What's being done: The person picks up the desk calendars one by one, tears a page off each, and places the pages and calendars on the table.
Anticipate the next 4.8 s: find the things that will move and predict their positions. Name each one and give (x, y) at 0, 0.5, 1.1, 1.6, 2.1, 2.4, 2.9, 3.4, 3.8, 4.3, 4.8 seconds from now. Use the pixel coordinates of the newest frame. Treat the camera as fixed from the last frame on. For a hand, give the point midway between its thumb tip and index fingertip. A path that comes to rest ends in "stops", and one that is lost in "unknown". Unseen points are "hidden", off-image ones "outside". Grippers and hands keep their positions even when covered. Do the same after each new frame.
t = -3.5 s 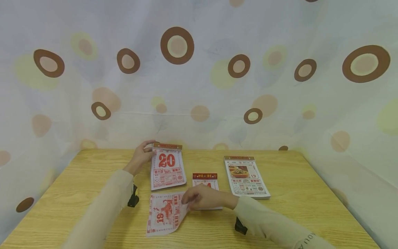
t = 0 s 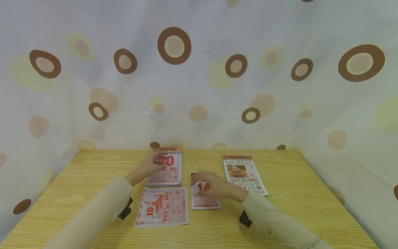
small red and white tear-off calendar: (205, 192) (205, 192) (205, 192) (206, 191) (206, 191) (205, 191) (205, 190) (205, 188) (205, 185) (206, 178) (206, 172)
small calendar page numbered 14: (205, 194) (205, 194) (205, 194) (206, 193) (206, 193) (205, 194) (205, 193) (205, 190) (205, 187) (206, 181) (206, 175)
left hand: (173, 158) (188, 168) (199, 172) (199, 172) (200, 173) (200, 173) (199, 171) (200, 168) (200, 164) (200, 159) (201, 155)
right hand: (199, 187) (211, 176) (215, 173) (214, 174) (213, 174) (213, 174) (214, 172) (215, 168) (216, 165) (217, 161) (218, 155)

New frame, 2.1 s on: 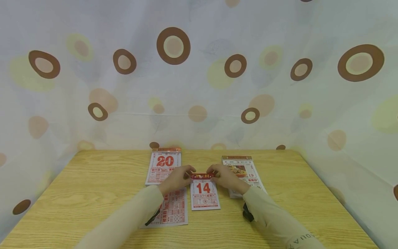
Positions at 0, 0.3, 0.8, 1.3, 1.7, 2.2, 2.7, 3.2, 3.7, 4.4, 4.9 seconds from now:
small red and white tear-off calendar: (205, 192) (204, 191) (203, 191) (204, 188) (204, 185) (204, 178) (204, 172) (205, 169) (205, 168) (205, 167) (204, 164)
small calendar page numbered 14: (205, 194) (203, 194) (203, 193) (204, 191) (204, 188) (204, 181) (204, 175) (205, 172) (205, 171) (205, 170) (203, 167)
left hand: (199, 174) (199, 173) (199, 171) (200, 169) (199, 164) (199, 159) (201, 155) (202, 151) (202, 149) (201, 147) (200, 144)
right hand: (213, 174) (213, 174) (213, 172) (214, 168) (216, 166) (216, 161) (217, 156) (218, 152) (219, 151) (222, 147) (224, 148)

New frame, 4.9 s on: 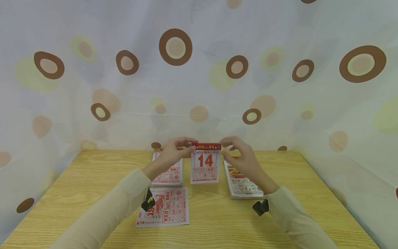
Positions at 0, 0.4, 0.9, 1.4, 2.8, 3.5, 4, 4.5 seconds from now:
right hand: (225, 148) (219, 159) (213, 169) (209, 173) (208, 173) (211, 173) (217, 169) (223, 163)

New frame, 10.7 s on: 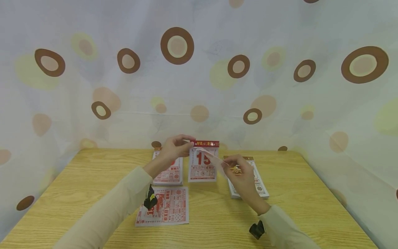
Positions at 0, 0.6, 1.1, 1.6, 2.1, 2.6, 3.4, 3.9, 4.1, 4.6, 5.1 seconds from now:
small calendar page numbered 14: (213, 159) (217, 161) (218, 160) (219, 160) (219, 161) (222, 158) (224, 161) stops
right hand: (227, 162) (231, 160) (231, 159) (232, 159) (232, 159) (238, 157) stops

